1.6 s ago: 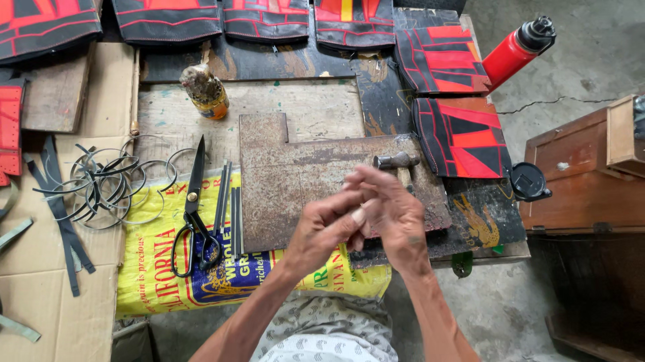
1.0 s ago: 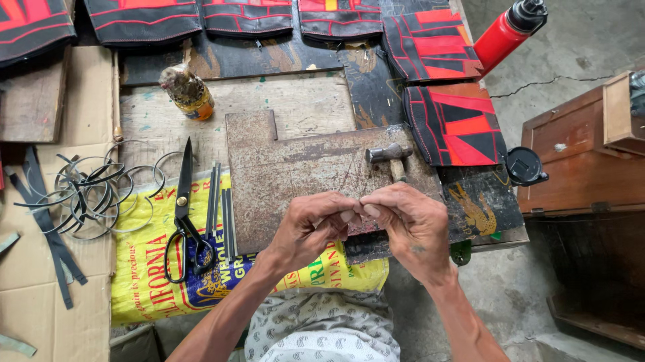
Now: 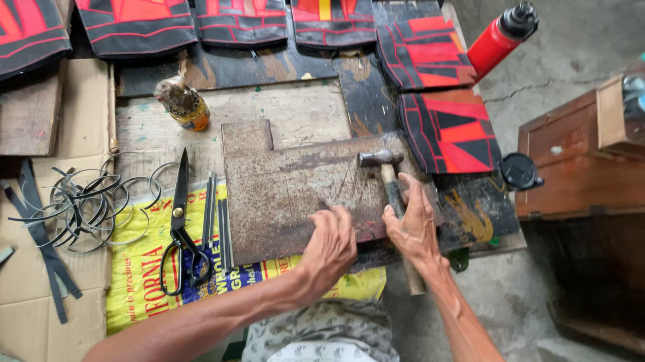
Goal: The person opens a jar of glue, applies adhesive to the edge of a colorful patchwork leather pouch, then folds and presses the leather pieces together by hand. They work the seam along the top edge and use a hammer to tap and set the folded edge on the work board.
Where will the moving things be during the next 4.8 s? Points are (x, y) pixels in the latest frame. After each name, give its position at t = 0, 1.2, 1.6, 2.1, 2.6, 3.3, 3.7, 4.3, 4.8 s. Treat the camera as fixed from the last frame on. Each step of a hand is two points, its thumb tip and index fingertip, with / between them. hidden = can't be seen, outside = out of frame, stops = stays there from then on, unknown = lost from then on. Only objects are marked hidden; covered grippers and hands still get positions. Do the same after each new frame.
wooden-handled hammer: (395, 199) (334, 101) stops
patchwork leather pouch: (450, 132) (450, 132) (450, 132) (441, 138) (459, 126) (330, 192) (324, 202) (328, 184) (315, 187)
left hand: (345, 254)/(346, 229) (373, 161)/(372, 124) (402, 126)/(397, 134) (394, 122)/(374, 105) (431, 107)/(434, 107) (325, 175)/(317, 170) (316, 188)/(311, 185) (302, 166)/(311, 129) (313, 148)/(319, 112)
right hand: (389, 208)/(402, 174) (385, 137)/(369, 114) (419, 171)/(422, 164) (396, 168)/(412, 142) (460, 161)/(480, 140) (370, 163)/(376, 136) (362, 160)/(363, 141) (353, 164)/(358, 133) (344, 161)/(352, 130)

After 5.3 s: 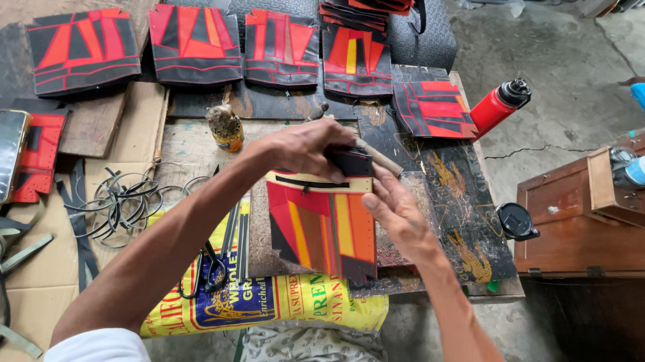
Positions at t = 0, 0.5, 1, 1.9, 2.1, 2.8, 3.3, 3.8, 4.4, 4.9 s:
patchwork leather pouch: (322, 214) (318, 207) (342, 178) (317, 234) (313, 239) (315, 236) (315, 234) (296, 249) (364, 227) (327, 248)
left hand: (339, 183)/(342, 159) (323, 168)/(337, 160) (317, 118)/(327, 115) (290, 241)/(318, 236) (293, 249)/(321, 245) (292, 212)/(324, 207) (300, 234)/(333, 236) (314, 236)/(348, 245) (312, 213)/(343, 228) (317, 205)/(313, 200)
right hand: (369, 195)/(362, 167) (368, 207)/(363, 182) (408, 222)/(397, 194) (394, 214)/(378, 202) (393, 211)/(378, 194) (370, 223)/(366, 197) (393, 242)/(375, 213) (369, 241)/(366, 221) (436, 194)/(413, 179) (383, 235)/(386, 184)

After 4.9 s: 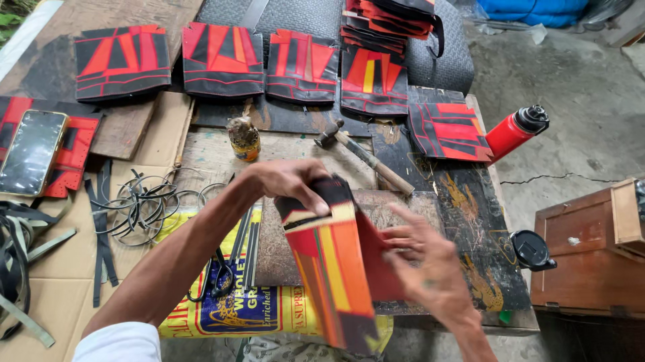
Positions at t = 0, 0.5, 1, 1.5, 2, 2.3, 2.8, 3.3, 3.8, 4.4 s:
patchwork leather pouch: (333, 261) (331, 264) (324, 258) (313, 267) (304, 254) (319, 256) (318, 260) (309, 256) stops
left hand: (325, 218)/(322, 213) (345, 195)/(320, 198) (356, 175)/(344, 191) (351, 204)/(321, 201) (351, 207)/(354, 198) (355, 202)/(345, 193) (349, 213)/(346, 204) (351, 202)/(347, 194) (352, 196)/(352, 191) (347, 194)/(352, 190)
right hand: (390, 253)/(396, 202) (355, 221)/(357, 174) (363, 205)/(375, 162) (359, 211)/(352, 195) (359, 202)/(359, 209) (364, 199)/(366, 207) (369, 213)/(365, 202) (374, 197)/(369, 192) (369, 203)/(375, 191) (363, 201)/(368, 192)

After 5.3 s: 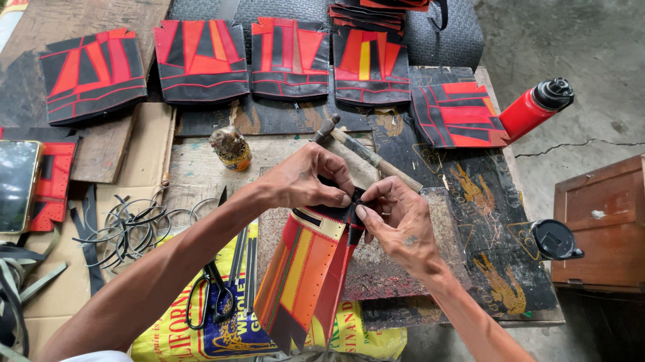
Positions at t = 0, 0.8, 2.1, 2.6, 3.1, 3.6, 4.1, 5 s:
patchwork leather pouch: (307, 269) (305, 272) (310, 275) (313, 277) (303, 262) (309, 241) (321, 216) (315, 212)
left hand: (344, 203)/(349, 199) (335, 220)/(335, 205) (344, 224)/(359, 192) (343, 228)/(360, 193) (334, 219)/(357, 164) (252, 361)/(260, 326) (287, 257)/(285, 239) (300, 260)/(298, 240)
right hand: (360, 211)/(366, 200) (353, 225)/(357, 211) (360, 202)/(358, 200) (364, 190)/(362, 193) (346, 218)/(347, 215) (357, 192)/(358, 191) (337, 150)/(338, 146) (334, 266)/(329, 216)

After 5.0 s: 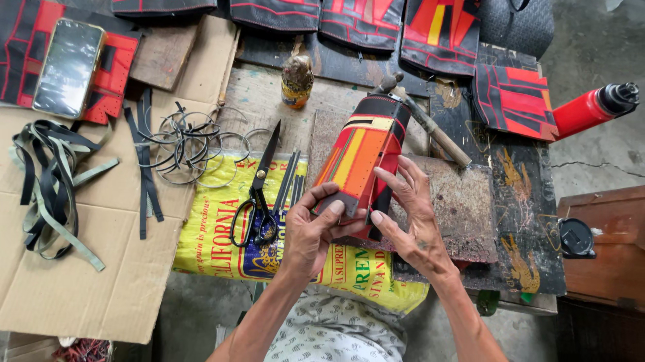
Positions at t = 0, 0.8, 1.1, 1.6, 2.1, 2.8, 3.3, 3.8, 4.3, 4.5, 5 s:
left hand: (339, 207)/(336, 188) (350, 214)/(340, 188) (351, 215)/(341, 188) (353, 216)/(343, 189) (346, 215)/(342, 194) stops

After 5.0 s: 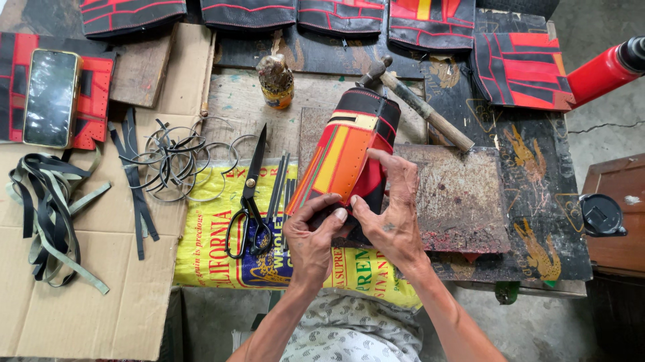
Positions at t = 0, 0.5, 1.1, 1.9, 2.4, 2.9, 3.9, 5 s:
patchwork leather pouch: (346, 158) (345, 164) (344, 166) (341, 168) (337, 175) (336, 181) (337, 187) (335, 189)
left hand: (341, 212)/(337, 199) (338, 213)/(334, 199) (338, 215)/(337, 198) (333, 219)/(328, 192) (333, 162)/(362, 81) (337, 164)/(367, 99) (342, 157)/(358, 135) (341, 157)/(357, 139)
right hand: (355, 199)/(372, 152) (357, 191)/(369, 146) (359, 190)/(376, 141) (354, 182)/(394, 114) (349, 178)/(380, 109) (351, 178)/(382, 114) (352, 183)/(384, 112) (355, 172)/(376, 117)

